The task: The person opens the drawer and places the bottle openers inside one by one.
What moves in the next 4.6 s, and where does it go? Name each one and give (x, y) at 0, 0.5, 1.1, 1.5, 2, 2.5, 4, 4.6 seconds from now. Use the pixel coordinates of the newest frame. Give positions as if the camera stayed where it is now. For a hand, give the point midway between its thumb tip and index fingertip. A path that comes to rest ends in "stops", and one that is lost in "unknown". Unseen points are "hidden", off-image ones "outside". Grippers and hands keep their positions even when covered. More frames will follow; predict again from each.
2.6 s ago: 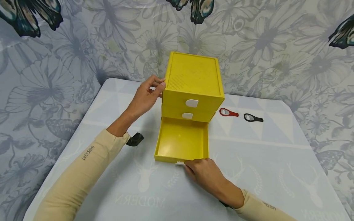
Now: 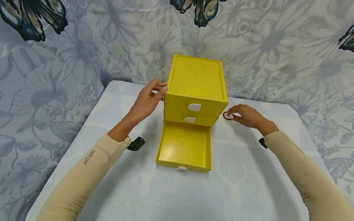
red bottle opener: (231, 116) (230, 115) (230, 116) (232, 119) (234, 121) (235, 126) (219, 141) (198, 142)
right hand: (231, 117) (227, 117) (226, 118) (229, 121) (231, 123) (232, 128) (214, 144) (193, 146)

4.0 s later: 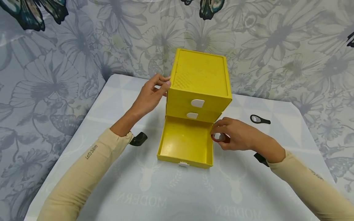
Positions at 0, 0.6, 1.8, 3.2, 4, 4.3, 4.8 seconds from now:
red bottle opener: (221, 138) (201, 138) (177, 143) stops
right hand: (216, 140) (195, 142) (172, 147) (200, 140) (219, 135) (228, 129) (245, 123)

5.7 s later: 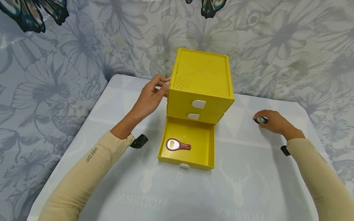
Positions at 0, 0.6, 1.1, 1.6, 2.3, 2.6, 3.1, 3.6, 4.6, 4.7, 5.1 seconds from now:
black bottle opener: (262, 120) (261, 121) (261, 121) (256, 123) (243, 132) (236, 133) (222, 136) (205, 139) (192, 139) stops
right hand: (258, 122) (257, 122) (257, 122) (252, 126) (238, 134) (232, 135) (218, 138) (201, 140) (190, 141) stops

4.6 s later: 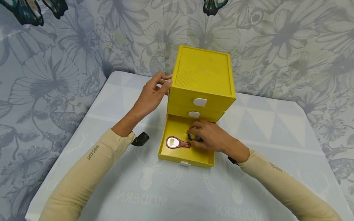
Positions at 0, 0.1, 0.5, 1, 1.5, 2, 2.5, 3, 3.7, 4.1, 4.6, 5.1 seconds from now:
yellow plastic drawer with white handle: (187, 141) (187, 141) (187, 141) (187, 141) (187, 141) (187, 141) (187, 141) (189, 135) (190, 126) (190, 124) stops
right hand: (190, 139) (190, 139) (190, 139) (195, 152) (193, 172) (193, 174) (190, 169) (193, 154) (193, 135) (194, 129) (194, 127) (194, 126)

